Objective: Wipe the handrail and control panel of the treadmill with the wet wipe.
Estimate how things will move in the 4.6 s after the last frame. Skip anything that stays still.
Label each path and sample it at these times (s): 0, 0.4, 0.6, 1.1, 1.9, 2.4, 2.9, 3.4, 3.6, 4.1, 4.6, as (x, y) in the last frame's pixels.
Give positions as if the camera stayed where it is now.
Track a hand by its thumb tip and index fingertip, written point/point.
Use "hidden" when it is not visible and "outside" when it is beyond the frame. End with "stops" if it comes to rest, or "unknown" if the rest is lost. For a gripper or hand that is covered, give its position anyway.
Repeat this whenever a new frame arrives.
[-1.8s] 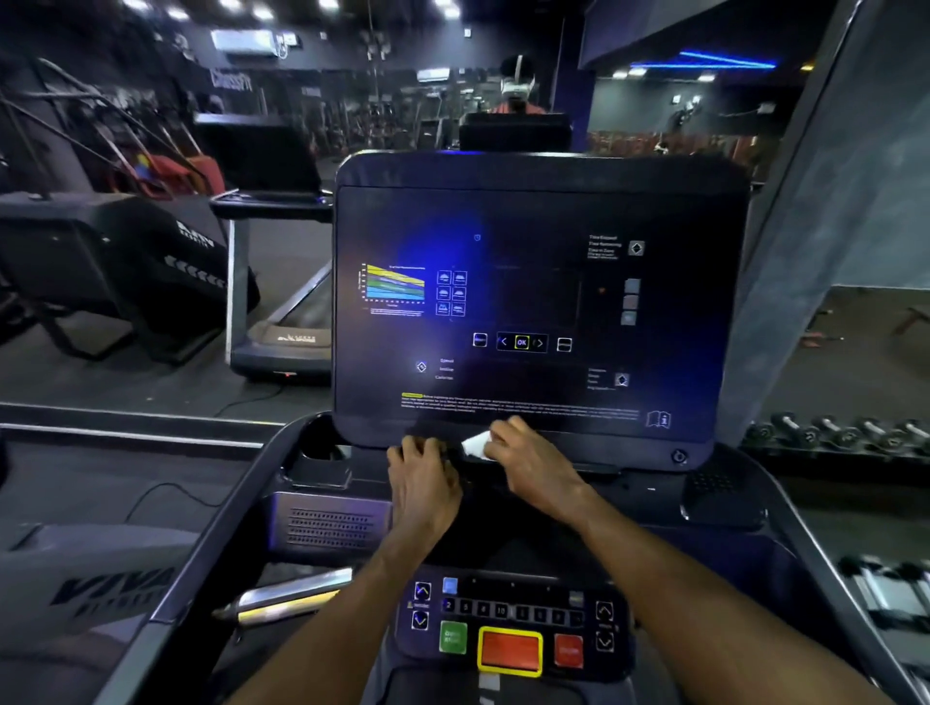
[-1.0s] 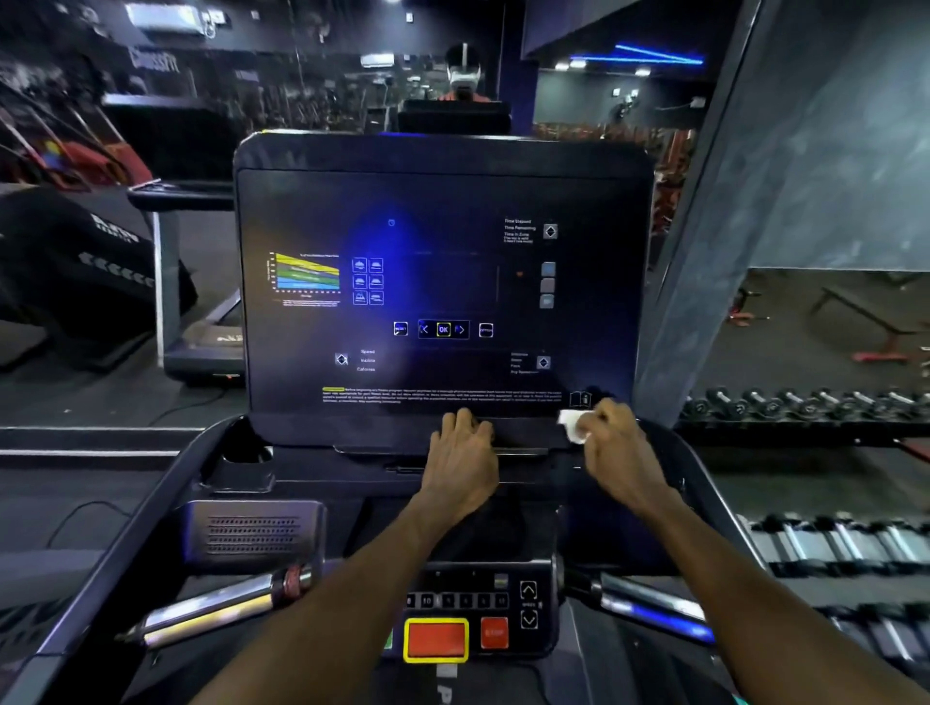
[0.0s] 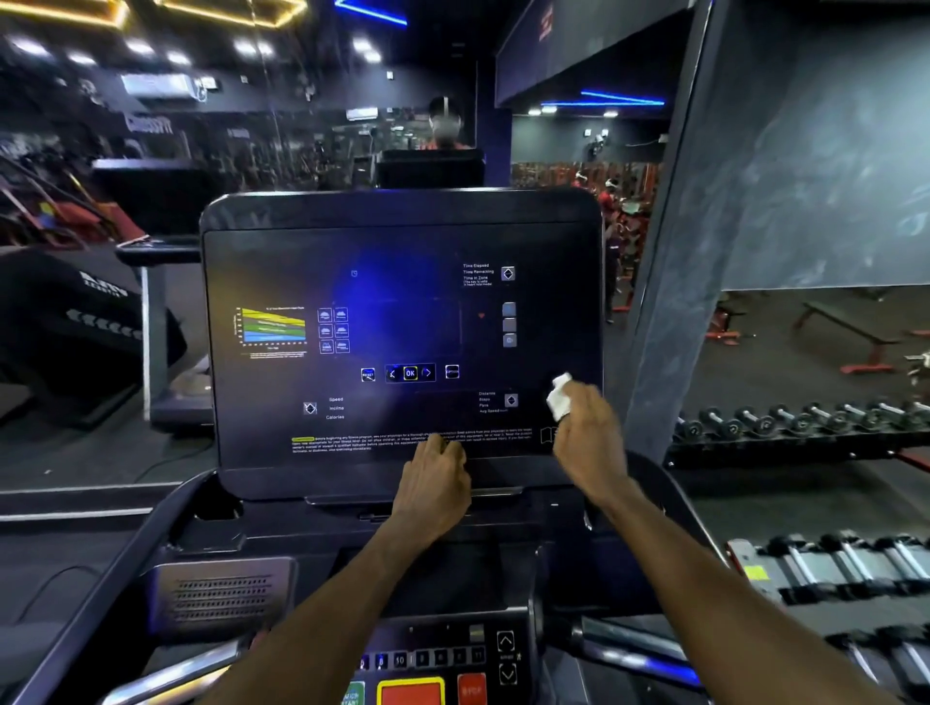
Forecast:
white wet wipe: (559, 395) (518, 413) (502, 405) (472, 399) (389, 451) (363, 404) (290, 457) (254, 410) (247, 395) (229, 356) (214, 370)
left hand: (457, 460)/(457, 463) (445, 462)/(449, 466) (428, 461)/(436, 452) (403, 460)/(407, 448) (353, 463)/(341, 428) (300, 461)/(282, 423) (261, 458)/(244, 416) (213, 441)/(217, 420) (203, 428)/(213, 421) (185, 388)/(204, 405) (216, 396)/(213, 376)
right hand: (573, 423)/(561, 398) (539, 443)/(520, 414) (531, 429)/(505, 407) (493, 430)/(474, 403) (424, 488)/(389, 459) (389, 439)/(365, 408) (319, 474)/(285, 449) (284, 432)/(258, 411) (240, 474)/(235, 460) (264, 392)/(231, 359) (229, 377)/(207, 358)

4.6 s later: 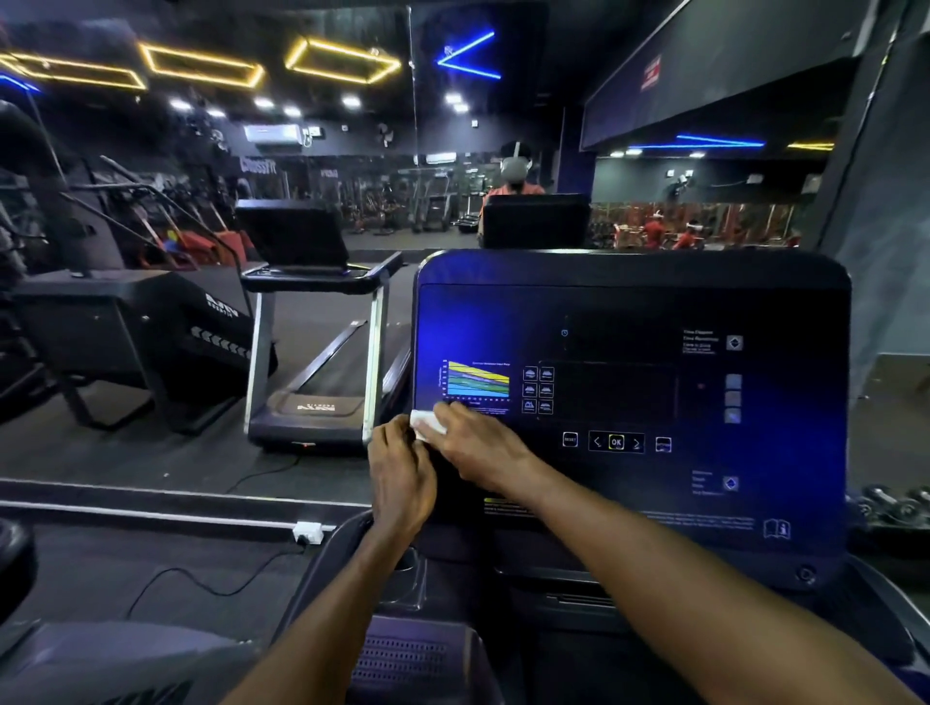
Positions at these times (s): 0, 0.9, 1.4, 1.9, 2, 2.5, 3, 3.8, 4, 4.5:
white wet wipe: (426, 423) (477, 435) (543, 371) (547, 443) (561, 420) (662, 363) (663, 441) (778, 412) (769, 474) (817, 342)
left hand: (413, 446)/(410, 425) (449, 450)/(428, 405) (478, 439)/(469, 381) (507, 429)/(490, 369) (513, 429)/(501, 369) (551, 434)/(539, 373) (604, 448)/(588, 383) (710, 443)/(689, 384) (720, 432)/(698, 377) (712, 403)/(692, 341)
right hand: (443, 432)/(417, 409) (505, 455)/(478, 427) (580, 408)/(550, 367) (592, 478)/(548, 434) (606, 455)/(565, 414) (684, 416)/(658, 366) (712, 473)/(665, 430) (817, 449)/(784, 398) (814, 523)/(774, 463) (836, 385)/(817, 331)

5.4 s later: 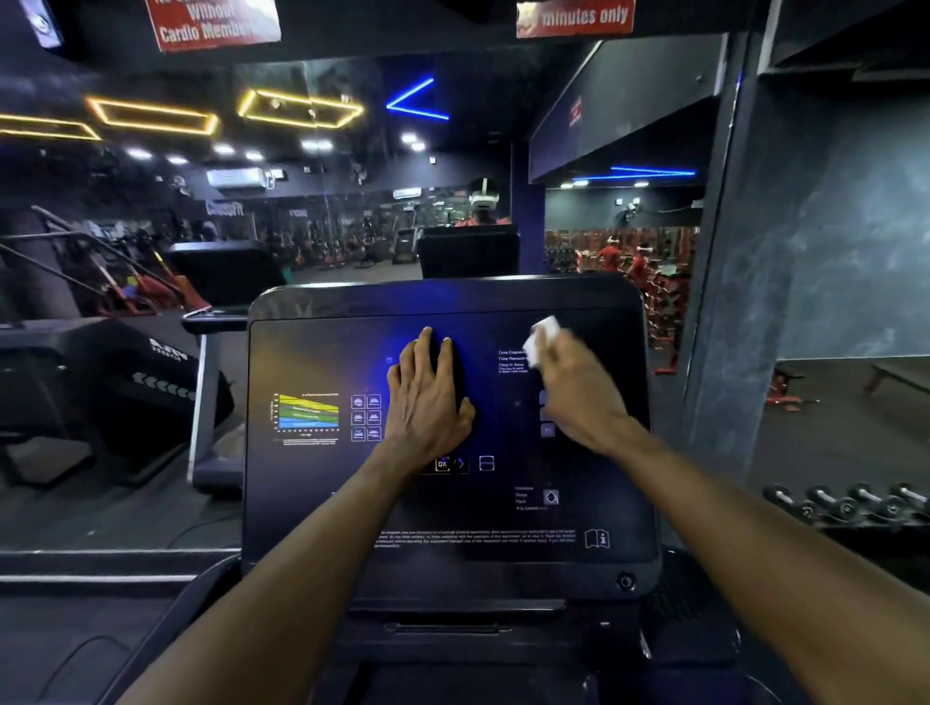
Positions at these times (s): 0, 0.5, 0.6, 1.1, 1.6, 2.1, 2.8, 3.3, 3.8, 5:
white wet wipe: (541, 340) (505, 328) (462, 350) (431, 330) (332, 364) (275, 345) (233, 327) (264, 297) (342, 290) (552, 281)
left hand: (468, 400)/(443, 340) (411, 397)/(389, 335) (401, 399)/(378, 338) (351, 396)/(331, 341) (290, 399)/(279, 354) (247, 399)/(241, 363) (247, 367)/(253, 359) (252, 311)/(259, 302) (316, 293)/(311, 294) (471, 286)/(468, 284)
right hand: (559, 382)/(544, 325) (521, 370)/(510, 316) (488, 389)/(468, 337) (451, 374)/(435, 323) (363, 393)/(330, 350) (302, 364)/(276, 323) (246, 338)/(236, 314) (289, 315)/(281, 278) (364, 316)/(359, 285) (572, 318)/(567, 277)

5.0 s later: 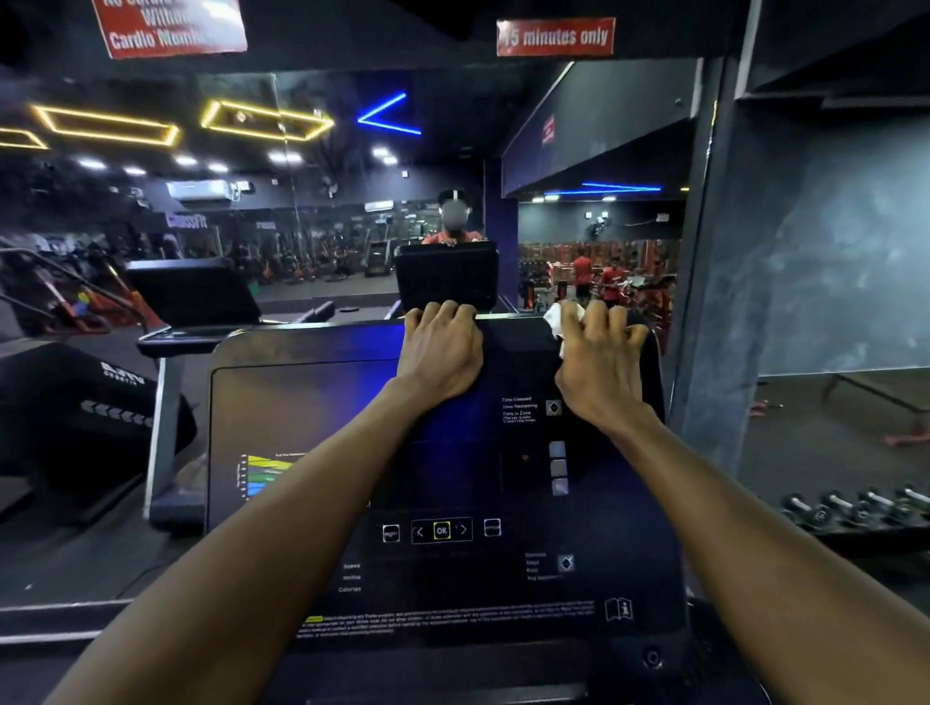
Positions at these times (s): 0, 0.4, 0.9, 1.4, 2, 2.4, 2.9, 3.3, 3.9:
white wet wipe: (559, 318) (611, 322) (650, 320) (649, 310) (670, 407) (672, 440) (683, 528) (689, 574) (680, 505)
left hand: (471, 327)/(466, 322) (532, 332)/(530, 310) (577, 335)/(562, 316) (614, 331)/(596, 311) (619, 332)/(596, 309) (650, 364)/(603, 304) (657, 384)/(606, 311) (660, 387)/(606, 315) (615, 366)/(605, 314)
right hand: (583, 359)/(576, 315) (636, 357)/(625, 319) (649, 329)/(649, 320) (651, 304)/(639, 314) (667, 393)/(657, 401) (671, 431)/(661, 438) (681, 515)/(660, 520) (691, 564)/(677, 564) (678, 477)/(671, 504)

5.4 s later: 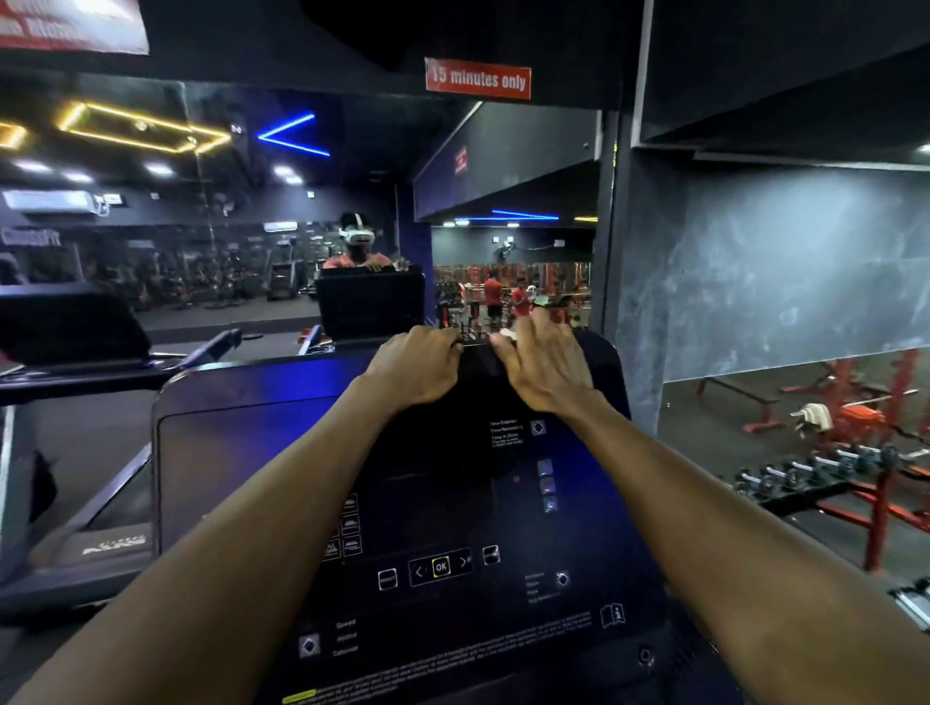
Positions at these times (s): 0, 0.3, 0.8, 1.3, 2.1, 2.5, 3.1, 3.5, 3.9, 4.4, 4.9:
white wet wipe: (507, 336) (462, 339) (384, 347) (370, 347) (267, 369) (210, 382) (187, 384) (184, 431) (184, 512) (184, 566) outside
left hand: (458, 344)/(450, 349) (424, 344)/(420, 351) (339, 350)/(339, 365) (283, 368)/(296, 347) (145, 367)/(175, 361) (165, 363)/(187, 358) (147, 377)/(175, 394) (147, 412)/(181, 434) (154, 495)/(181, 507) (150, 554)/(180, 569) outside
right hand: (498, 333)/(519, 343) (452, 339)/(474, 356) (376, 350)/(408, 365) (352, 356)/(389, 365) (166, 402)/(207, 374) (219, 370)/(235, 366) (213, 376)/(240, 376) (199, 387)/(236, 366) (180, 457)/(212, 381) (204, 547)/(222, 467) (227, 596)/(228, 516)

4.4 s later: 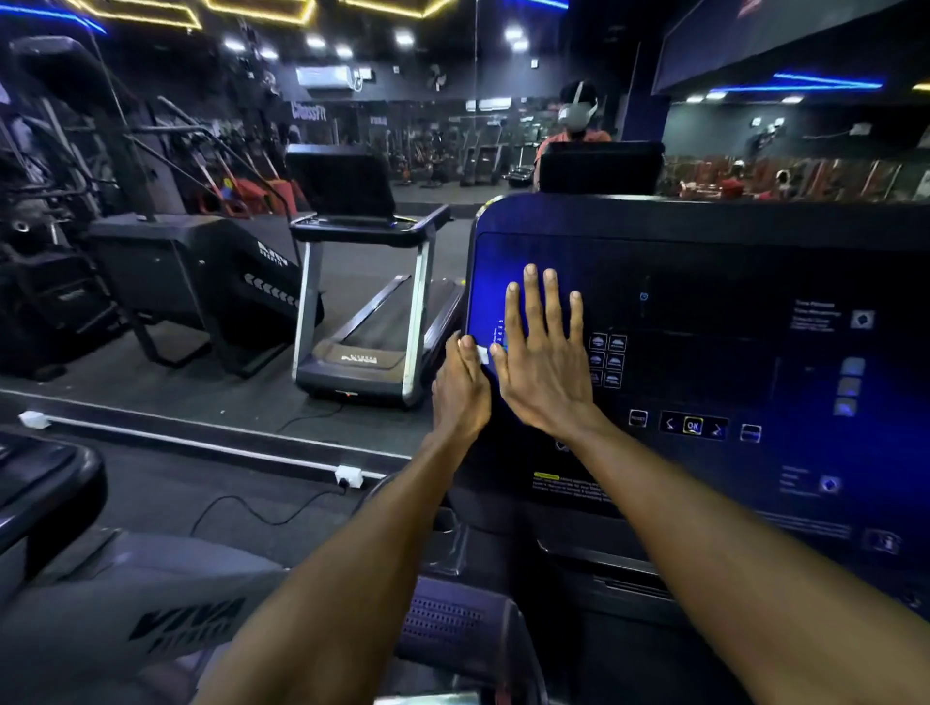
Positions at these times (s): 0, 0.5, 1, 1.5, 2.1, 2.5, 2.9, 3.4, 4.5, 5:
white wet wipe: (481, 355) (468, 463) (586, 520) (744, 597) outside outside outside outside outside outside
left hand: (464, 337)/(475, 357) (456, 452)/(463, 468) (461, 495)/(464, 508) (721, 575)/(736, 585) outside outside outside outside outside outside
right hand: (498, 344)/(520, 285) (510, 386)/(517, 326) (548, 461)/(534, 460) (730, 571)/(728, 561) outside outside outside outside outside outside

